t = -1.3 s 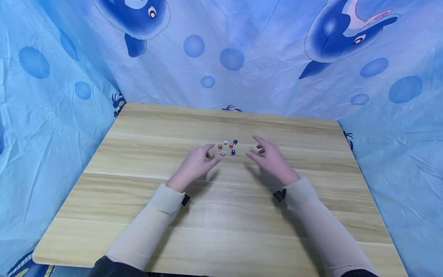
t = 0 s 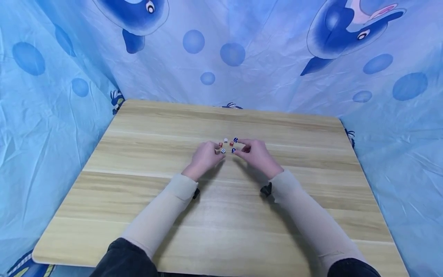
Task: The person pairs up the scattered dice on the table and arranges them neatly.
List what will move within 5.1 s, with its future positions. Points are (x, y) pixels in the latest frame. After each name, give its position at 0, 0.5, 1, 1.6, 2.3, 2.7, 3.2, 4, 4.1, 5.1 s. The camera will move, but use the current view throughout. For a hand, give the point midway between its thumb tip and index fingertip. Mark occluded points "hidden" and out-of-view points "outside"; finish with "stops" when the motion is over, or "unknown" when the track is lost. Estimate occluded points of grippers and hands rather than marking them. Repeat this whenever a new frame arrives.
white die: (223, 151) (223, 151) (225, 155) (228, 161) stops
left hand: (219, 154) (219, 158) (219, 154) (224, 164) stops
right hand: (231, 147) (231, 147) (232, 146) (226, 160) (223, 165) (223, 165) (223, 166) (223, 166) (223, 166) (225, 141)

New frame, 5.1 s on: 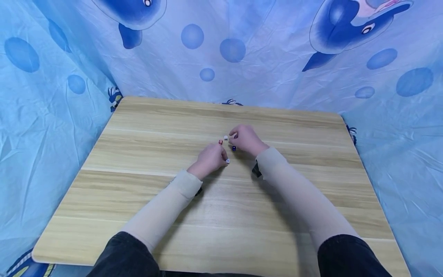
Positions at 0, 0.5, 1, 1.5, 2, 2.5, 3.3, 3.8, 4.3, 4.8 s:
white die: (226, 138) (226, 137) (225, 138) (225, 138) (226, 140) (228, 144) (234, 155) (234, 159) stops
right hand: (225, 139) (222, 137) (223, 140) (222, 141) (222, 143) (224, 147) (230, 159) (230, 162) stops

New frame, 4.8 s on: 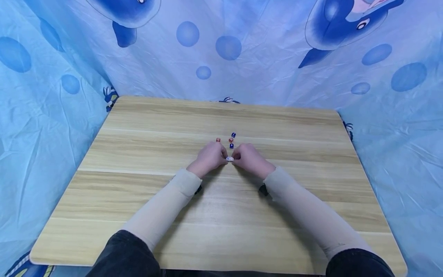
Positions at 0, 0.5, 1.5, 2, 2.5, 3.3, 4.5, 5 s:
left hand: (224, 163) (224, 163) (222, 161) (224, 147) (227, 147) (227, 150) (224, 153) (223, 154)

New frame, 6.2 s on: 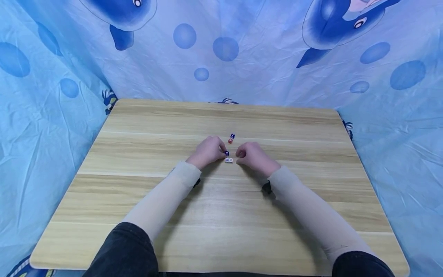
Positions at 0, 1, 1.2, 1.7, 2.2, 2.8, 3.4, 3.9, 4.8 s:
blue die: (233, 136) (233, 136) (233, 136) (233, 135) (234, 137) (235, 140) (234, 147) (233, 152) (231, 154)
right hand: (232, 159) (229, 137) (229, 138) (229, 138) (230, 140) (231, 144) (230, 150) (228, 154) (227, 156)

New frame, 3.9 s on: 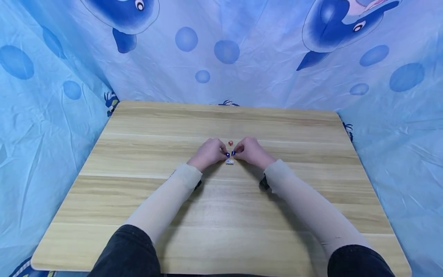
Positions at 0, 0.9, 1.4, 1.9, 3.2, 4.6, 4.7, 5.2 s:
red die: hidden hidden hidden hidden (218, 142) (226, 147) stops
left hand: (225, 157) (225, 157) (225, 157) (225, 157) (214, 144) (222, 150) stops

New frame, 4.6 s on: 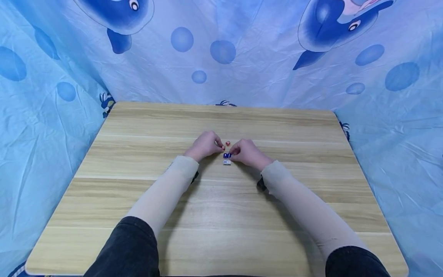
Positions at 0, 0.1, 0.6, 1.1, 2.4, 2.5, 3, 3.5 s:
right hand: (225, 158) (225, 158) (225, 158) (225, 158) (224, 144) (223, 144) (225, 146) (225, 152)

